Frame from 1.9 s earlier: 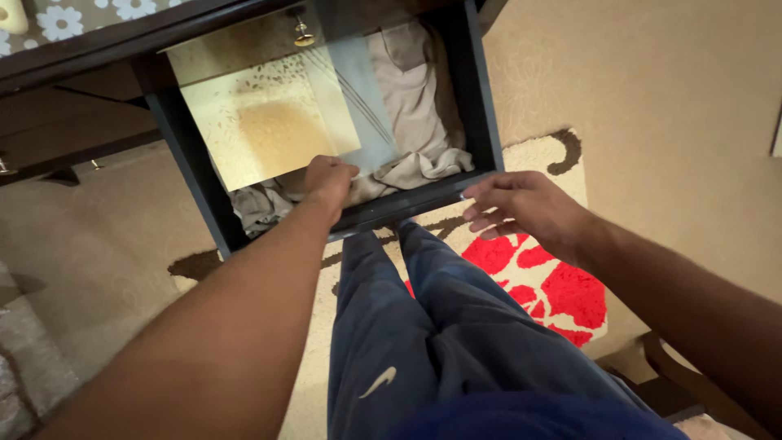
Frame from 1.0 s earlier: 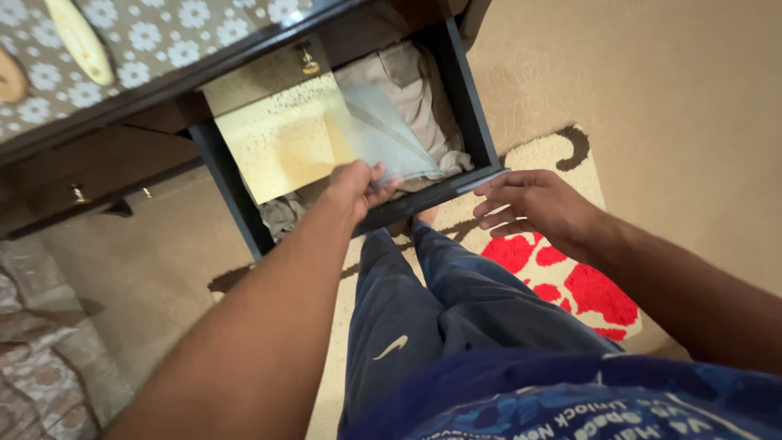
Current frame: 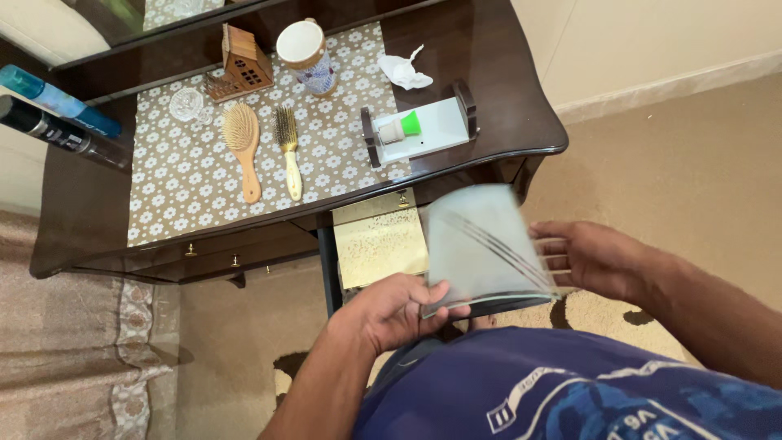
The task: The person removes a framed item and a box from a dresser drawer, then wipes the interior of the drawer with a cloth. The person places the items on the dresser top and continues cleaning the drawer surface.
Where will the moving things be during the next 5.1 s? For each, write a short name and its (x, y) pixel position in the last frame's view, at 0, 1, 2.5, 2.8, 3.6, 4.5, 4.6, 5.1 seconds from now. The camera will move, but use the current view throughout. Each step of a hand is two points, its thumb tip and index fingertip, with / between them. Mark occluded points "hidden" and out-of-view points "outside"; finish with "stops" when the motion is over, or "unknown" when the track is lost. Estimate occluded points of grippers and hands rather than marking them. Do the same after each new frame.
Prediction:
frosted glass panel with diagonal stripes: (486, 248) (611, 233) (696, 82) (642, 30) (524, 18) (482, 50) (480, 52) (477, 42)
left hand: (446, 283)/(459, 287) (522, 224)/(528, 215) (603, 102)/(596, 107) (557, 60)/(547, 68) (506, 51)/(502, 58) (500, 51)/(496, 57) (500, 52)/(496, 58) (493, 53)/(485, 66)
right hand: (536, 226)/(521, 246) (669, 267)/(669, 250) outside/(772, 67) (724, 6)/(710, 10) outside (529, 32)/(525, 46) (528, 34)/(524, 49) (529, 3)/(529, 30)

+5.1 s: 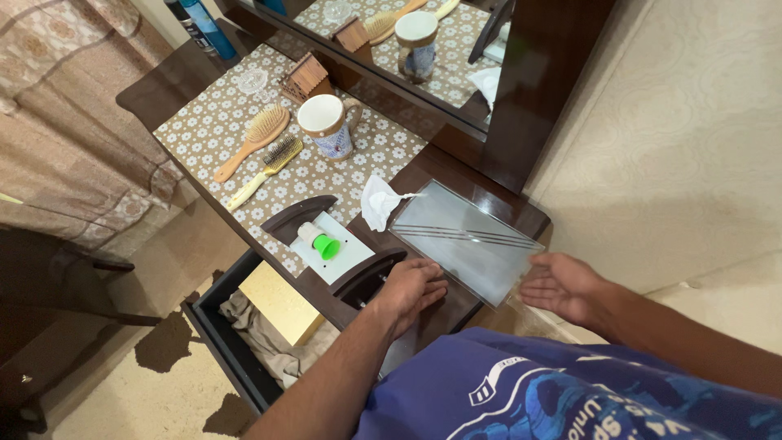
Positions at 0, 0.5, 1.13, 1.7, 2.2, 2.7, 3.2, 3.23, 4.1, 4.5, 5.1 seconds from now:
frosted glass panel with diagonal stripes: (466, 240) (452, 231) (444, 232) stops
left hand: (434, 266)/(437, 265) (422, 268)/(430, 269) (412, 280)/(428, 273) (408, 363)/(428, 357) outside outside outside outside (110, 343)/(135, 345) (177, 312)/(192, 312) (245, 293)/(253, 281)
right hand: (534, 258)/(529, 276) (526, 238)/(516, 267) (505, 304)/(481, 311) (477, 408)/(454, 398) outside outside outside outside (145, 396)/(152, 390) (203, 347)/(205, 347) (287, 340)/(294, 346)

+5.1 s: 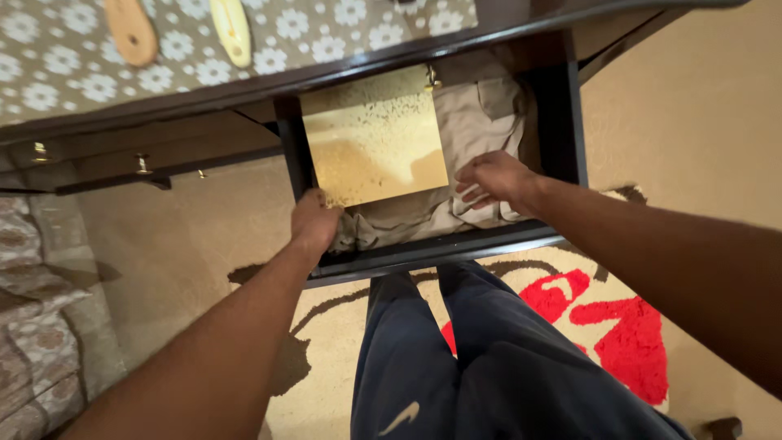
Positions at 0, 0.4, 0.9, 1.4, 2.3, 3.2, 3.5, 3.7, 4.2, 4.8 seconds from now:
gold speckled box: (376, 147) (379, 145) (381, 152) (415, 178) (508, 217) (214, 334) (50, 404) outside outside outside
left hand: (340, 209)/(325, 196) (351, 204)/(325, 200) (344, 195)/(329, 211) (365, 221)/(346, 215) (393, 281)/(387, 271) outside/(108, 395) outside outside outside outside
right hand: (458, 173)/(458, 179) (428, 153)/(431, 155) (433, 148)/(443, 152) (477, 176)/(484, 179) (616, 205)/(582, 244) (337, 346)/(350, 335) (155, 429)/(208, 400) (47, 438)/(124, 409) outside/(51, 206) outside/(62, 3)

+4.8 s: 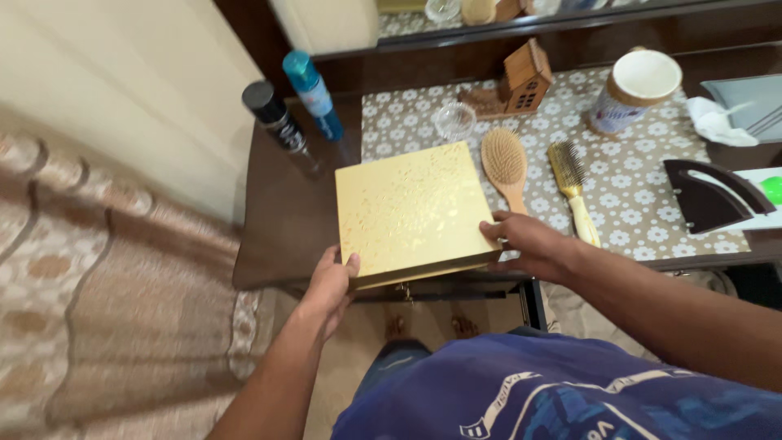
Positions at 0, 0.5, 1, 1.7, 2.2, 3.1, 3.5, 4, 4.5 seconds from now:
gold speckled box: (415, 210) (408, 201) stops
left hand: (356, 256)/(352, 246) (356, 247)/(346, 227) (383, 272)/(390, 269) (525, 438)/(534, 430) outside (655, 402)/(653, 396) (663, 410)/(655, 401) (676, 392)/(659, 391) (652, 388)/(628, 386)
right hand: (482, 224)/(488, 219) (468, 231)/(487, 221) (519, 321)/(509, 322) outside outside outside outside outside/(773, 413) outside

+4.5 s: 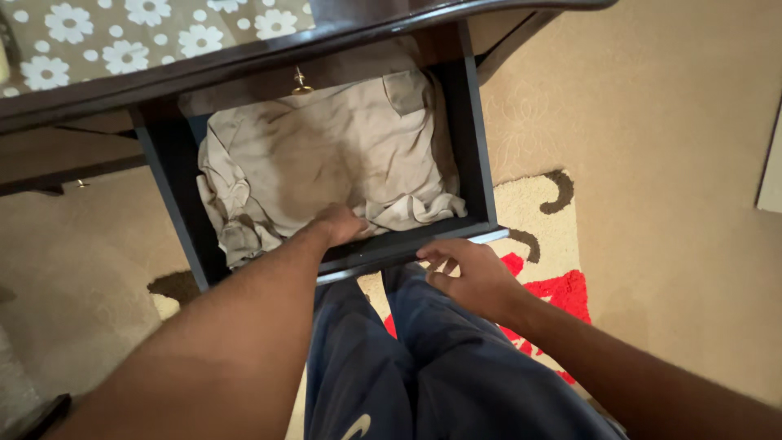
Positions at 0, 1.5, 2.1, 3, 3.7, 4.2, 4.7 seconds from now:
beige cloth: (328, 161) (355, 409) hidden (181, 257) (281, 126) (404, 199) (318, 255)
left hand: (365, 227)/(351, 227) (234, 277)/(196, 257) (260, 395)/(131, 63) outside unknown
right hand: (433, 278)/(424, 255) (405, 292)/(418, 247) unknown

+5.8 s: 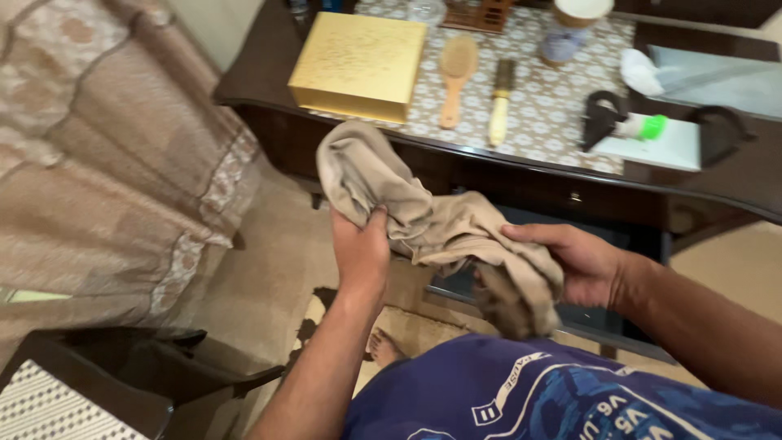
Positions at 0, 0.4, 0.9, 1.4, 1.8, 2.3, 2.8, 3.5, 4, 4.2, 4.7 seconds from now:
beige cloth: (434, 226) (358, 235) (314, 135) (245, 58) (258, 49) (288, 74) (229, 23) hidden hidden hidden hidden
left hand: (381, 203)/(354, 176) (353, 269)/(336, 186) (312, 177)/(284, 97) (231, 39)/(221, 32) (247, 23)/(265, 34) (287, 58)/(264, 35) (263, 29)/outside (328, 336)/(343, 351) outside outside outside
right hand: (511, 227)/(482, 249) (389, 171)/(358, 206) (335, 72)/(315, 123) (279, 2)/(276, 36) (293, 5)/(292, 28) (286, 23)/(286, 42) (291, 58)/(292, 70) (342, 386)/(345, 365) outside outside outside

